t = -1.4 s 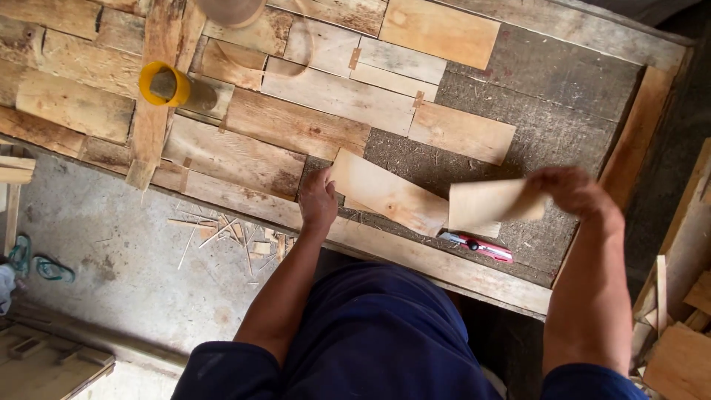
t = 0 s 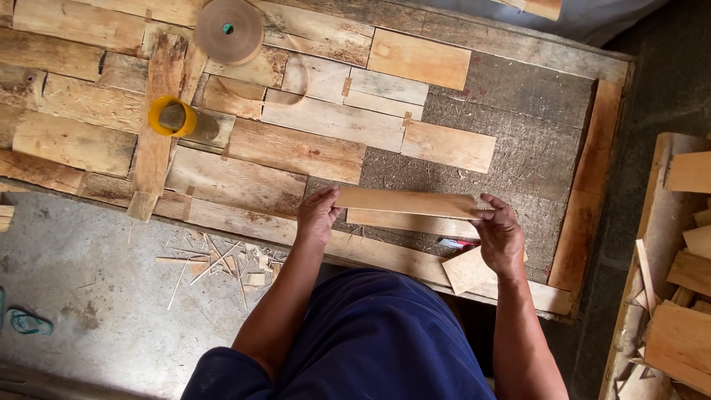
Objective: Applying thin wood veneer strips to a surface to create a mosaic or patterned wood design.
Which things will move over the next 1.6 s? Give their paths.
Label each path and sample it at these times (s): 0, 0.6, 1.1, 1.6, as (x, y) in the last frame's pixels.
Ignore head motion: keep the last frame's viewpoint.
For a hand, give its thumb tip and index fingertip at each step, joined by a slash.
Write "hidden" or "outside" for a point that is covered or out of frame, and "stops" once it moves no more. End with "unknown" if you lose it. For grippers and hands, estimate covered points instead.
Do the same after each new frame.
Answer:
wide veneer strip with reddish knot: (408, 203) (402, 169) (392, 161) (380, 147)
left hand: (337, 191)/(335, 189) (335, 159)/(331, 150) (328, 162)/(325, 145) (332, 145)/(325, 141)
right hand: (470, 222)/(469, 218) (462, 179)/(464, 170) (445, 169)/(447, 162) (425, 187)/(432, 174)

